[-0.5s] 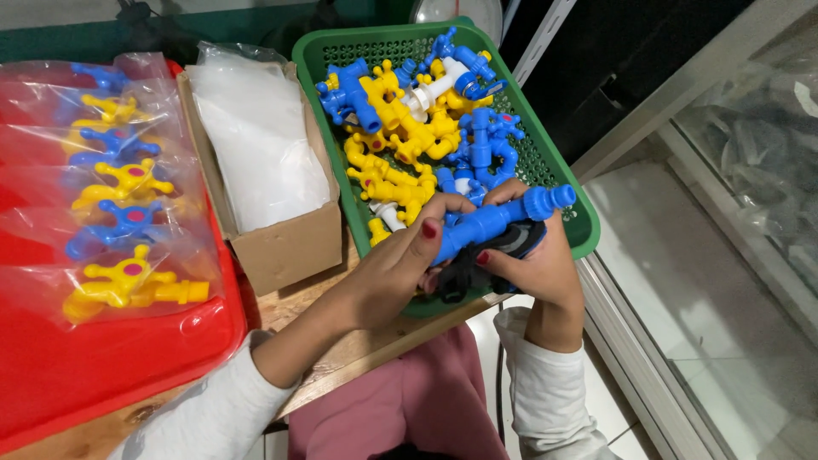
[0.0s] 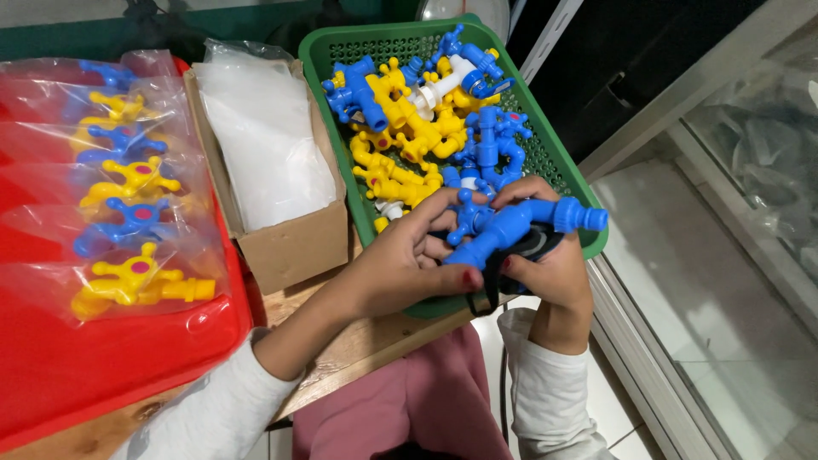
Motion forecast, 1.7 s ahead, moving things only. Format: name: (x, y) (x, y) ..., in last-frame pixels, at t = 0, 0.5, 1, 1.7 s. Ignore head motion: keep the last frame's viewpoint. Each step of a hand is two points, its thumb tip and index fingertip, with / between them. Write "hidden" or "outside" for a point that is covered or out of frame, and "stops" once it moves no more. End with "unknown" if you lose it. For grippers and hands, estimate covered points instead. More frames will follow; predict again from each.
blue plastic faucet: (506, 227) (496, 214) (494, 220) (481, 218)
black and gray cloth: (516, 256) (501, 246) (504, 253) (491, 250)
left hand: (490, 284)/(488, 200) (497, 312)/(467, 206) (501, 307)/(478, 183) (487, 297)/(466, 200)
right hand: (488, 260)/(495, 212) (476, 247)/(490, 190) (487, 264)/(513, 143) (465, 262)/(486, 155)

